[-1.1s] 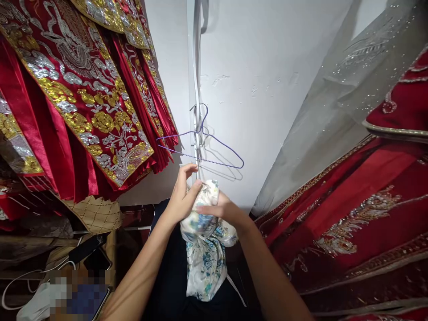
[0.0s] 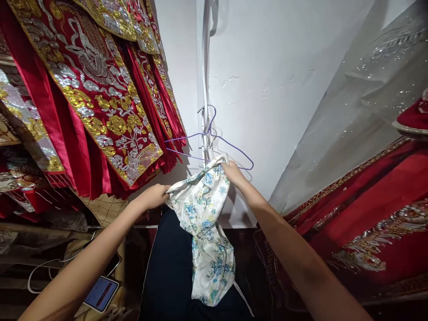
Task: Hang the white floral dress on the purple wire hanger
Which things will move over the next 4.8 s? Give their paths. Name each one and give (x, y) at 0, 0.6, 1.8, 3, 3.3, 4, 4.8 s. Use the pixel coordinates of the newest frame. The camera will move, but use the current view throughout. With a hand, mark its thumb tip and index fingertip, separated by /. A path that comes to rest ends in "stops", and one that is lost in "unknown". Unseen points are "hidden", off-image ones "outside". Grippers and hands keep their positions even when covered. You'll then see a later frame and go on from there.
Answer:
white floral dress: (207, 223) (215, 224) (218, 205) (171, 233) (203, 198) (205, 206) (201, 204)
purple wire hanger: (209, 146) (222, 147) (212, 145) (192, 163) (199, 133) (208, 151) (207, 149)
left hand: (168, 196)/(171, 198) (180, 165)/(179, 169) (171, 150)/(171, 155) (197, 137)/(209, 133) (141, 154)/(153, 151) (185, 193)/(180, 184) (193, 210)/(182, 201)
right hand: (220, 165)/(219, 168) (242, 175)/(240, 175) (261, 169)/(251, 169) (205, 172)/(205, 146) (221, 142)/(216, 117) (229, 160)/(230, 136) (206, 210)/(206, 220)

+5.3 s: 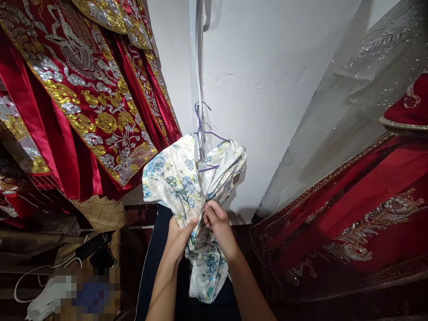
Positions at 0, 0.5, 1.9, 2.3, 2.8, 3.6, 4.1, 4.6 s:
white floral dress: (199, 203) (198, 201) (206, 205) (204, 205) (203, 209) (205, 231) (200, 220) (201, 213)
purple wire hanger: (203, 147) (203, 147) (203, 147) (203, 147) (203, 147) (203, 147) (203, 147) (214, 144)
left hand: (198, 217)/(193, 207) (190, 215)/(182, 203) (201, 148)/(200, 152) (191, 147)/(190, 149) (142, 173)/(147, 179) (195, 176)/(210, 182) (157, 188)/(147, 194) (166, 157)/(161, 162)
right hand: (205, 204)/(207, 215) (201, 212)/(205, 225) (204, 152)/(202, 161) (197, 163)/(196, 171) (204, 200)/(203, 209) (202, 197)/(197, 186) (212, 162)/(209, 155) (226, 163)/(225, 164)

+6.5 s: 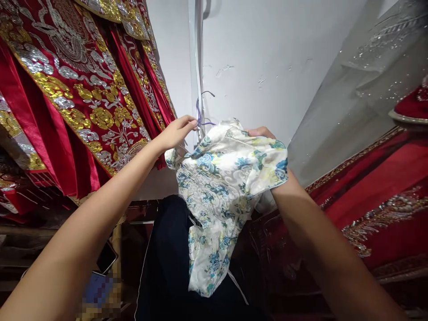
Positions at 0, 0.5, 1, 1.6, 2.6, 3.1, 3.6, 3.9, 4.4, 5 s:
white floral dress: (221, 192) (219, 185) (206, 200) (202, 220) (202, 204) (203, 203) (200, 203) (202, 197) (202, 198) (207, 201)
purple wire hanger: (206, 134) (207, 122) (187, 142) (222, 158) (201, 143) stops
left hand: (197, 121)/(198, 127) (200, 104)/(202, 105) (184, 106)/(179, 122) (235, 137)/(230, 144) (179, 136)/(180, 138) (179, 138)/(181, 141) (178, 153)/(178, 144) (194, 209)/(194, 199) (207, 212)/(207, 216) (204, 145)/(205, 144)

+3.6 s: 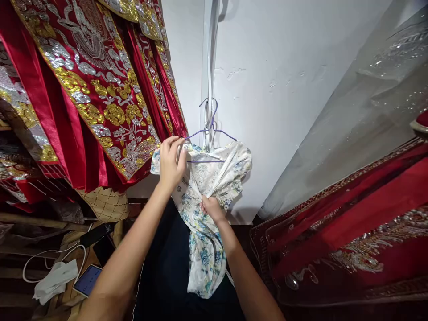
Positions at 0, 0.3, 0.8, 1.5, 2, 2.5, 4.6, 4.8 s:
white floral dress: (204, 205) (206, 199) (207, 200) (214, 202) (209, 202) (210, 242) (217, 198) (217, 198)
left hand: (186, 154)/(186, 144) (198, 210)/(198, 200) (211, 214)/(210, 218) (213, 147)/(214, 146) (158, 167)/(166, 175) (224, 180)/(225, 181) (181, 138)/(181, 139) (177, 143)/(178, 138)
right hand: (202, 195)/(203, 207) (205, 207)/(205, 221) (214, 189)/(213, 198) (216, 151)/(213, 161) (209, 196)/(208, 206) unknown

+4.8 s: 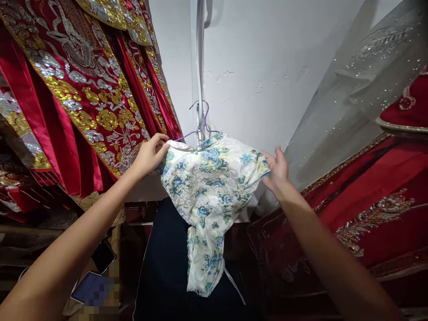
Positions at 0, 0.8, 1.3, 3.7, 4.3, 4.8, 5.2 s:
white floral dress: (211, 196) (189, 228) (198, 196) (207, 194) (204, 197) (198, 198) (209, 212)
purple wire hanger: (204, 141) (183, 159) (192, 134) (197, 145) stops
left hand: (170, 145)/(171, 139) (190, 142)/(184, 161) (162, 129)/(166, 132) (198, 214)/(199, 216) (202, 185)/(201, 177) (145, 142)/(148, 144) (176, 177)/(177, 183)
right hand: (255, 148)/(242, 154) (213, 190)/(210, 161) (214, 139)/(214, 120) unknown

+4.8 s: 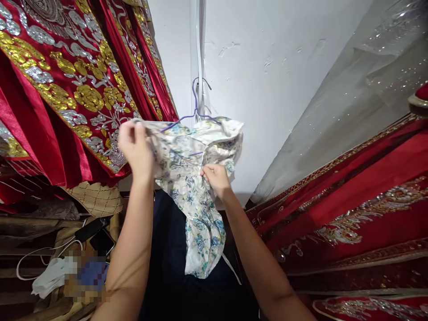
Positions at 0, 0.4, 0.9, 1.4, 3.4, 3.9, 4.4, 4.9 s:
white floral dress: (197, 187) (208, 201) (197, 216) (197, 204) (211, 187) (206, 183) (217, 171) (202, 225)
purple wire hanger: (195, 129) (195, 129) (195, 129) (195, 129) (199, 127) (203, 126) (211, 109) (187, 174)
left hand: (138, 126)/(142, 129) (173, 166)/(175, 172) (207, 171)/(211, 176) (163, 182)/(149, 186) (165, 129)/(168, 126) (166, 130)/(164, 126) (180, 113)/(179, 119) (184, 138)/(183, 147)
right hand: (203, 168)/(202, 175) (206, 194)/(205, 205) (200, 192)/(195, 182) (213, 149)/(206, 146) (259, 139)/(257, 129) unknown

